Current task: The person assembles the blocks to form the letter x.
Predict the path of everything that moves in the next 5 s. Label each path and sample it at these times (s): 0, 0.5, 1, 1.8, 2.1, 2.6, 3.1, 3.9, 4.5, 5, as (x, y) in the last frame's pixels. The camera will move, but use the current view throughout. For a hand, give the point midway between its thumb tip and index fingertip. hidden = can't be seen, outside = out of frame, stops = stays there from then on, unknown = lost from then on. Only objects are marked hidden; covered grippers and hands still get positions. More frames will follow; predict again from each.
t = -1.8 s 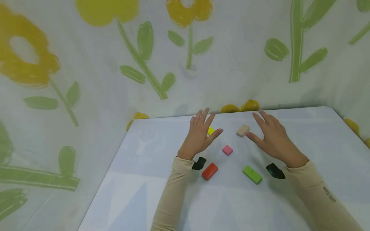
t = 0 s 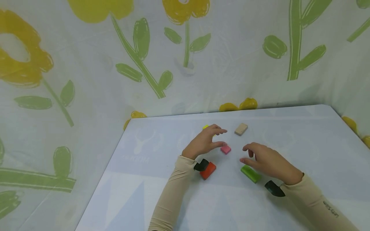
left hand: (225, 139) (225, 143) (226, 146) (227, 150) stops
right hand: (242, 159) (242, 164) (244, 169) (246, 174) (246, 174) (246, 174) (246, 174) (245, 174) (245, 172) (244, 171)

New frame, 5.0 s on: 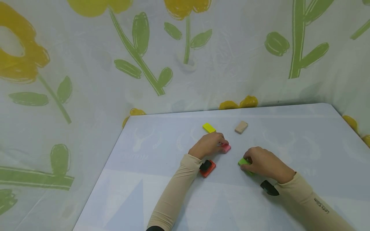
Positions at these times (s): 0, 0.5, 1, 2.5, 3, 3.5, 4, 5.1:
green rectangular block: (247, 167) (246, 167) (245, 165) (241, 162) (240, 161) (240, 161) (239, 160) (236, 158)
right hand: (244, 169) (244, 169) (244, 166) (237, 163) (236, 163) (236, 163) (234, 161) (231, 159)

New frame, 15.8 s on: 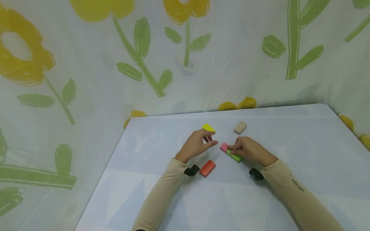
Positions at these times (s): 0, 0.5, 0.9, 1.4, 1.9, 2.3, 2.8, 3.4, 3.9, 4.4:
left hand: (216, 139) (209, 146) (206, 153) (207, 161) (209, 168) (210, 170) (209, 169) (209, 168) (210, 166) (212, 165)

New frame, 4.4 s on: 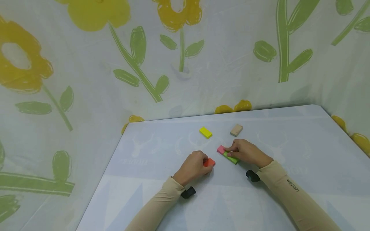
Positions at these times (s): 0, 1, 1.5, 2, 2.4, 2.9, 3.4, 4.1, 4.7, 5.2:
red rectangular block: (208, 166) (209, 163) (210, 162) (211, 161) (211, 160) (213, 159) (214, 158) stops
left hand: (209, 167) (211, 165) (212, 164) (213, 163) (213, 162) (214, 160) (216, 159) stops

